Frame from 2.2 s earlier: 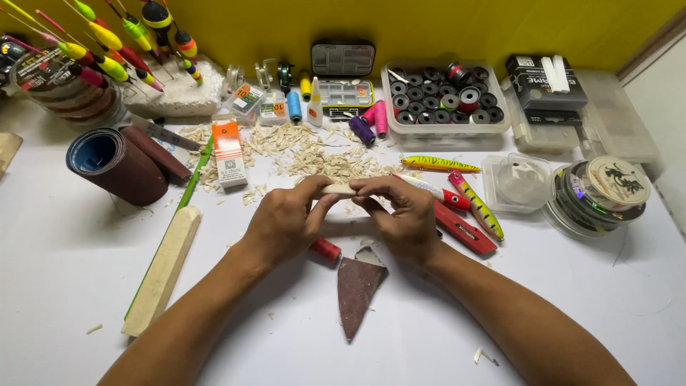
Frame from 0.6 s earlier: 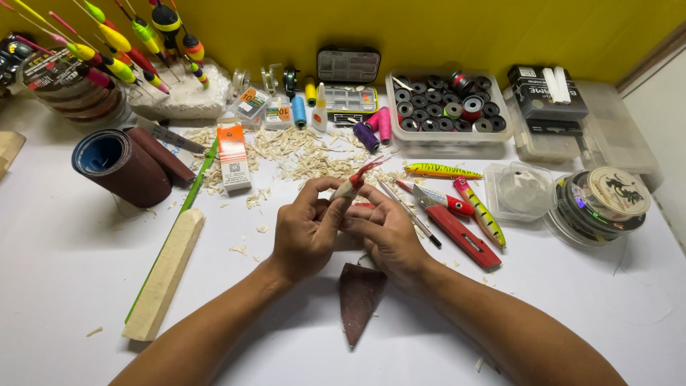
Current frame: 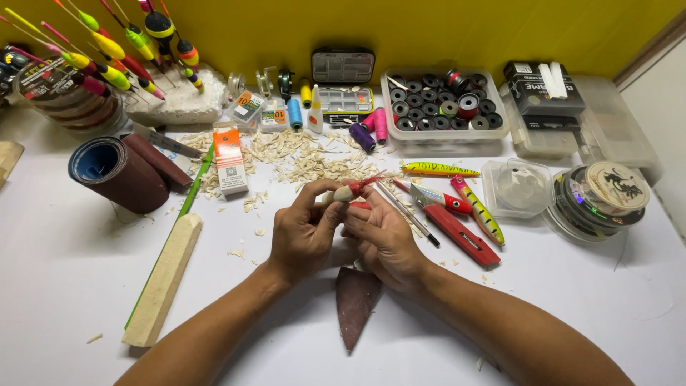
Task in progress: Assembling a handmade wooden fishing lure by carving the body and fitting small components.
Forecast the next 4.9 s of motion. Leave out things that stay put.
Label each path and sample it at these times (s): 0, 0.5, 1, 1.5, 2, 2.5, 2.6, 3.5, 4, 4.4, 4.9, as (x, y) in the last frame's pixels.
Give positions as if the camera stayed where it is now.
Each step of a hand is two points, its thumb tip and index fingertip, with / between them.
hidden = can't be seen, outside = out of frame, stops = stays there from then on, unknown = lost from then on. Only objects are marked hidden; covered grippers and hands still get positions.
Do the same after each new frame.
wooden lure body with red thread tail: (342, 194) (337, 188) (333, 184) (329, 182) (342, 198) (330, 190) (333, 189) (338, 216) (335, 218) (334, 216) (328, 223)
left hand: (346, 198)/(347, 184) (339, 196)/(339, 188) (333, 192)/(326, 180) (328, 190)/(325, 183) (336, 201)/(341, 194) (328, 192)/(330, 182) (330, 191)/(332, 181) (323, 221)/(333, 220) (339, 219)/(346, 200) (332, 218)/(345, 207) (344, 229)/(348, 218)
right hand: (344, 221)/(347, 186) (339, 217)/(341, 189) (346, 200)/(341, 200) (354, 196)/(349, 203) (374, 180)/(365, 190) (357, 201)/(351, 211) (352, 201)/(346, 207) (358, 210)/(347, 211) (360, 210)/(353, 213) stops

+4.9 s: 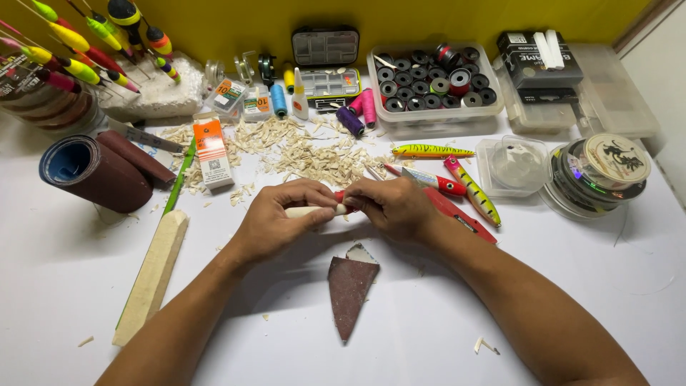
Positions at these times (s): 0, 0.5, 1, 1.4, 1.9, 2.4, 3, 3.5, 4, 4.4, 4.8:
wooden lure body with red thread tail: (317, 212) (329, 214) (323, 211) (326, 215) (327, 213) (324, 213) (341, 213) (346, 212) (341, 208) (339, 214) (341, 223)
left hand: (334, 218)/(338, 207) (322, 224)/(324, 215) (326, 207)/(324, 198) (329, 222)/(322, 209) (327, 205)/(334, 196) (325, 210)/(317, 187) (333, 196)/(335, 178) (351, 221)/(346, 180) (348, 217)/(343, 203) (342, 220)/(339, 213) (344, 224)/(341, 220)
right hand: (350, 196)/(347, 198) (346, 204)/(341, 204) (346, 199)/(343, 200) (343, 200)/(341, 206) (341, 203)/(341, 207) (340, 200)/(338, 211) (347, 188)/(342, 198) (347, 191)/(342, 201) (356, 182)/(354, 191) (353, 187)/(351, 197) (349, 196)/(349, 204)

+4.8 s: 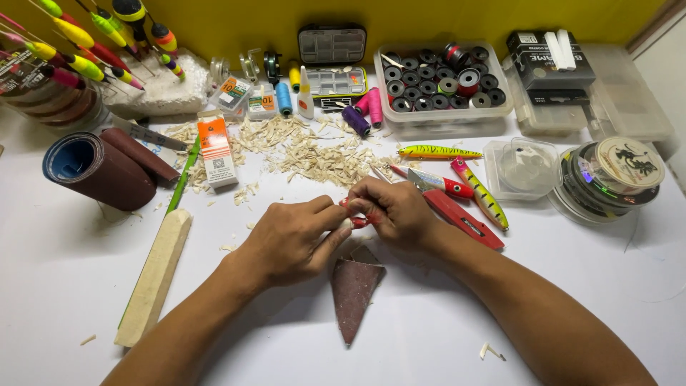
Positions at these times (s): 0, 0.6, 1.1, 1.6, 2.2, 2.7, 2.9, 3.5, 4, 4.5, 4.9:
wooden lure body with red thread tail: (344, 225) (347, 237) (341, 228) (341, 212) (324, 199) (329, 191) (330, 187) (327, 190) (335, 187) (331, 186) (336, 185)
left hand: (348, 227)/(345, 223) (352, 240)/(341, 239) (345, 231)/(339, 227) (340, 217)/(346, 207) (334, 211)/(327, 193) (333, 198)/(336, 191) (331, 193)/(326, 189) (333, 195)/(334, 179) (332, 190)/(342, 179) (324, 196)/(332, 176) (333, 190)/(336, 180)
right hand: (353, 198)/(352, 206) (347, 208)/(350, 217) (351, 200)/(352, 210) (350, 194)/(351, 205) (348, 195)/(344, 198) (348, 194)/(345, 204) (344, 191)/(342, 204) (346, 186)/(340, 198) (342, 193)/(335, 198) (345, 192)/(338, 197) (344, 193)/(342, 199)

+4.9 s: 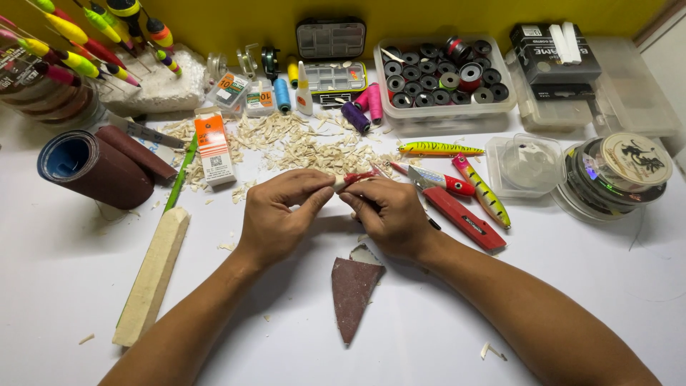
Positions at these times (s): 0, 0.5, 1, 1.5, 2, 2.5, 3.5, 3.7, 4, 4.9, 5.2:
wooden lure body with red thread tail: (336, 183) (326, 182) (325, 185) (328, 186) (324, 184) (329, 184) (325, 183) (324, 182) (321, 191) (330, 184) (324, 190)
left hand: (332, 188)/(335, 178) (326, 186)/(328, 169) (322, 194)/(323, 188) (322, 187)/(337, 175) (327, 188)/(329, 172) (332, 185)/(339, 170) (330, 180)/(340, 167) (324, 183)/(330, 180) (331, 193)/(321, 184) (333, 190)/(330, 192) (335, 196)/(325, 195)

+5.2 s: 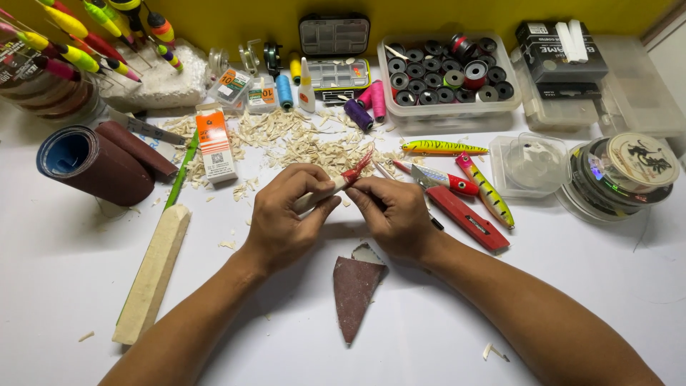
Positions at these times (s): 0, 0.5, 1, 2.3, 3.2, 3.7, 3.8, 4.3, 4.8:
wooden lure body with red thread tail: (327, 189) (326, 191) (326, 193) (338, 187) (334, 196) (339, 190) (339, 189) (342, 185) (336, 195)
left hand: (338, 195)/(328, 193) (337, 196)/(331, 153) (344, 199)/(343, 178) (337, 190)/(346, 170) (351, 202)/(342, 184) (343, 193)/(350, 183) (341, 194)/(346, 183) (343, 193)/(344, 175) (342, 194)/(354, 183)
right hand: (349, 183)/(347, 195) (350, 183)/(352, 197) (350, 182)/(346, 192) (347, 178)/(364, 210) (345, 189)/(365, 212) (346, 186)/(367, 209) (347, 185)/(367, 209) (346, 179)/(358, 204) (347, 189)/(342, 187)

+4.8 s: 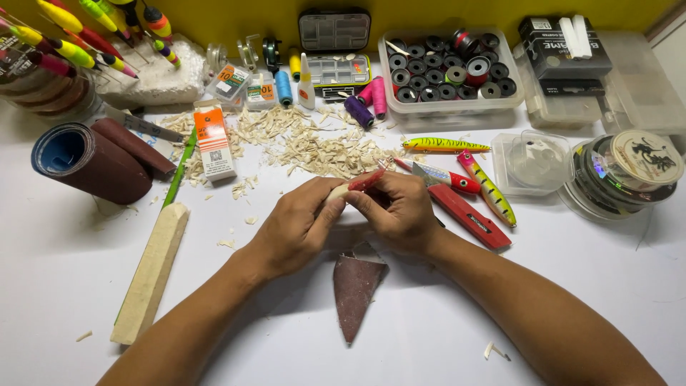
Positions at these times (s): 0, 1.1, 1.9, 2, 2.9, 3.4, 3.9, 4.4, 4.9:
wooden lure body with red thread tail: (337, 193) (317, 189) (318, 183) (325, 180) (331, 188) (340, 188) (328, 193) (328, 197) (335, 187)
left hand: (344, 193)/(355, 181) (323, 187)/(337, 190) (324, 181)/(336, 173) (318, 175)/(340, 169) (339, 194)/(331, 189) (331, 184)/(346, 194) (340, 195)/(328, 188) (343, 198)/(340, 172) (341, 192)/(334, 180)
right hand: (348, 188)/(344, 185) (358, 181)/(342, 174) (349, 183)/(335, 183) (347, 185)/(336, 189) (349, 184)/(353, 201) (347, 183)/(361, 207) (348, 181)/(352, 205) (350, 188)/(355, 213) (349, 184)/(360, 209)

